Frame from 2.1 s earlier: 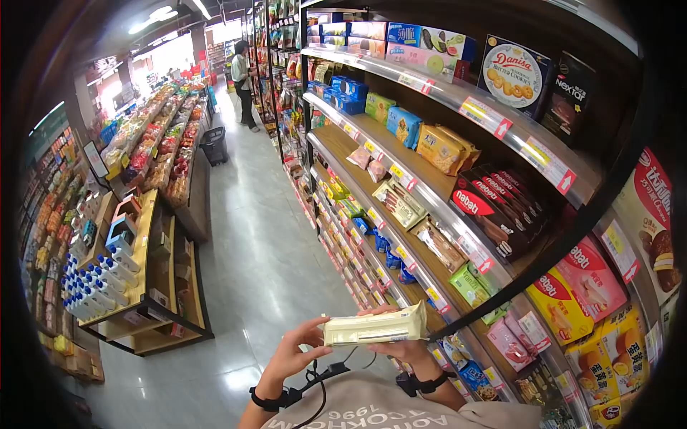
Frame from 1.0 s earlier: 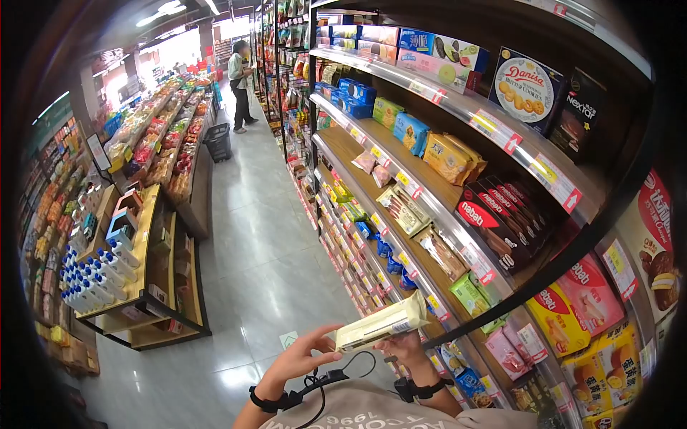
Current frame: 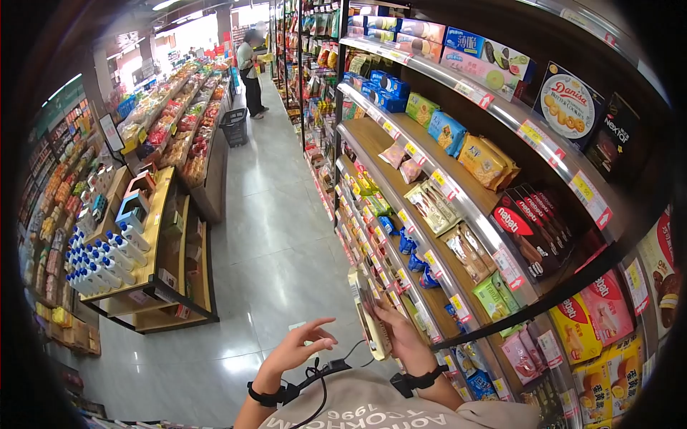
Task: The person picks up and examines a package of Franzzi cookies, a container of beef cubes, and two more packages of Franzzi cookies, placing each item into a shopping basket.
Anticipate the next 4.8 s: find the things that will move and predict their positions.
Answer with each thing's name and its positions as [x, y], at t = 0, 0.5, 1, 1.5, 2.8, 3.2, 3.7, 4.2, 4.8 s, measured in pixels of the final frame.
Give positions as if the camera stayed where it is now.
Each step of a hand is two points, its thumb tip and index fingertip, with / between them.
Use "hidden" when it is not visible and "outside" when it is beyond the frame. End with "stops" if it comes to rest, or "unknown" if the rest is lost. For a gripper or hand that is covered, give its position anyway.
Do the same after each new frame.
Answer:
cream Franzzi cookie package: [369, 314] [340, 302] [330, 299] [353, 258] [426, 208] stops
left hand: [332, 343]/[335, 322] [302, 326]/[306, 307] [305, 276]/[310, 266] [332, 241]/[333, 236] [404, 190]/[412, 179] stops
right hand: [378, 306]/[366, 301] [340, 313]/[339, 286] [338, 307]/[333, 287] [382, 264]/[381, 254] [436, 221]/[448, 221] [429, 222]/[443, 221] [429, 224]/[446, 220] [426, 225]/[445, 222] [419, 231]/[439, 227]

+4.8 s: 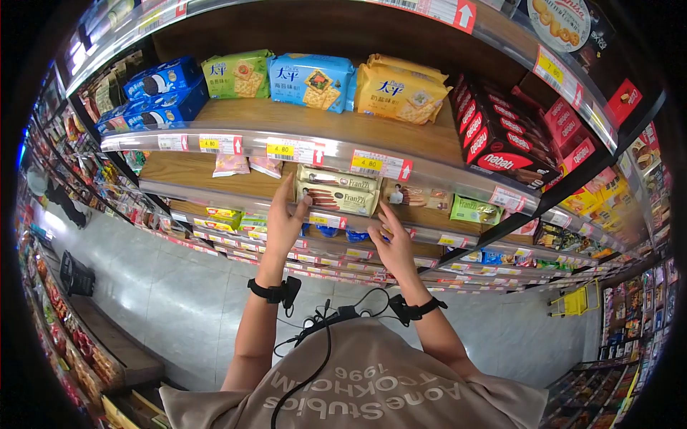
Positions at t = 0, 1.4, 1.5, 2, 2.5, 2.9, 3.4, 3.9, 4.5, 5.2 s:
left hand: [307, 198]/[293, 175] [311, 151]/[312, 144] [315, 146]/[316, 139] [272, 192]/[271, 171] [290, 271]/[292, 248] [445, 320]/[449, 310] [505, 376]/[505, 373] [532, 366]/[530, 366] [528, 374]/[525, 372] [481, 397]/[478, 392]
right hand: [370, 229]/[383, 203] [396, 266]/[394, 259] [396, 269]/[394, 262] [411, 298]/[408, 293] [419, 321]/[416, 317] [415, 410]/[410, 412] outside [408, 427]/[404, 426] [425, 413]/[422, 414] [416, 425]/[422, 426]

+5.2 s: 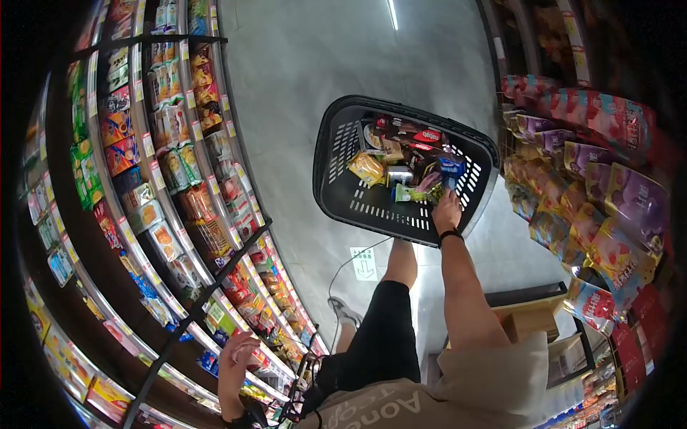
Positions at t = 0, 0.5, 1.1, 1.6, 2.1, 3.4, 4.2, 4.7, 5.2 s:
clear container of beef cubes: [411, 193] [407, 197] [329, 261] [247, 387] outside [205, 412] [140, 357] [99, 326] [76, 296]
left hand: [251, 349]/[251, 335] [240, 381]/[234, 365] outside outside outside outside/[176, 422] [139, 396]/[124, 368] [111, 362]/[92, 333] [83, 340]/[66, 304]
right hand: [440, 206]/[448, 188] [412, 209]/[431, 187] [320, 299]/[327, 268] [250, 421]/[243, 407] outside outside/[171, 420] [130, 389]/[116, 365] [97, 367]/[84, 345] [72, 341]/[60, 305]

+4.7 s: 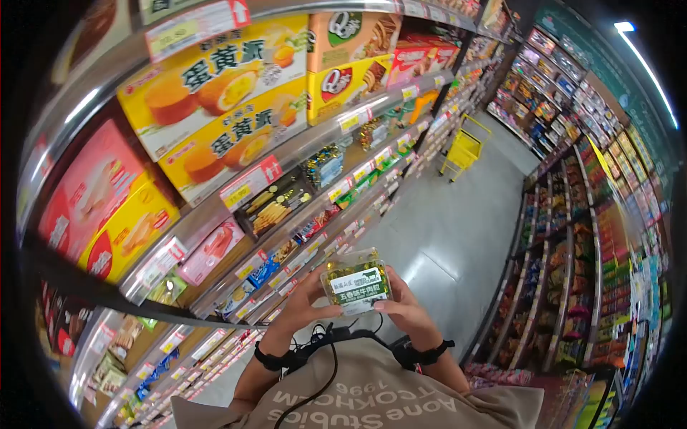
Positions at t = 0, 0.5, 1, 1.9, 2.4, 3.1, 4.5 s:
clear container of beef cubes: [356, 282] [399, 253] [429, 206] [438, 199] [460, 197] [474, 188] [482, 206]
left hand: [341, 312]/[334, 263] [383, 276]/[378, 232] [431, 227]/[409, 197] [449, 226]/[441, 182] [469, 222]/[448, 176] [481, 216]/[465, 168] [500, 229]/[455, 184]
right hand: [374, 306]/[370, 271] [413, 274]/[408, 243] [447, 220]/[435, 200] [451, 207]/[435, 193] [478, 197]/[450, 181] [489, 199]/[468, 167] [482, 197]/[477, 185]

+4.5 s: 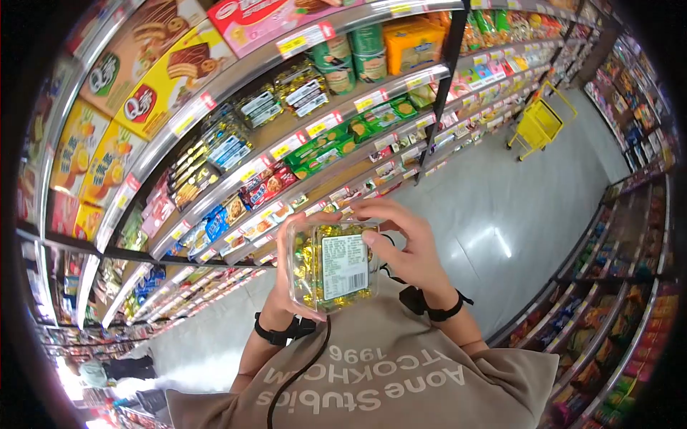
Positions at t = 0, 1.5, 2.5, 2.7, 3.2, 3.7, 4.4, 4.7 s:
clear container of beef cubes: [333, 264] [383, 254] [309, 228] [293, 223] [272, 224] [310, 206] [304, 199] [312, 178]
left hand: [329, 324]/[299, 206] [377, 306]/[373, 196] [281, 268]/[299, 183] [259, 262]/[277, 178] [244, 264]/[253, 184] [294, 242]/[282, 166] [308, 240]/[273, 166] [326, 205]/[273, 143]
right hand: [365, 242]/[359, 214] [422, 243]/[423, 217] [340, 214]/[338, 198] [316, 207]/[310, 190] [288, 202]/[283, 190] [327, 177]/[327, 165] [326, 173]/[322, 160] [328, 206]/[315, 162]

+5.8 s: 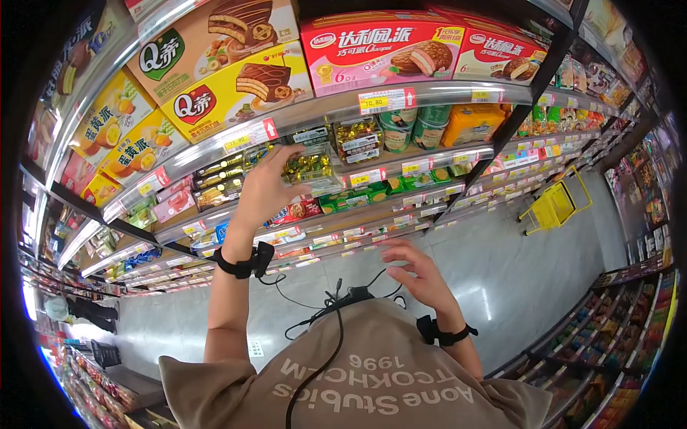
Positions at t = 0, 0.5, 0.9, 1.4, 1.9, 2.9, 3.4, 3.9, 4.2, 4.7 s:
clear container of beef cubes: [309, 172] [318, 159] [314, 154] [315, 151] [317, 159] [317, 159] [317, 159] hidden hidden hidden
left hand: [306, 188]/[302, 149] [313, 175]/[313, 138] [307, 169]/[304, 135] [315, 163]/[308, 129] [371, 150]/[359, 108] [314, 252]/[292, 212] [292, 406]/[291, 406] [350, 403]/[351, 404] [336, 398]/[339, 396] [334, 392]/[341, 390]
right hand: [389, 274]/[385, 254] [398, 270]/[393, 260] [393, 273]/[388, 265] [390, 276]/[385, 266] [398, 276]/[393, 266] [408, 271]/[401, 269] [330, 312]/[328, 310] [324, 337]/[327, 331] [335, 337]/[341, 333] [322, 347]/[326, 340]

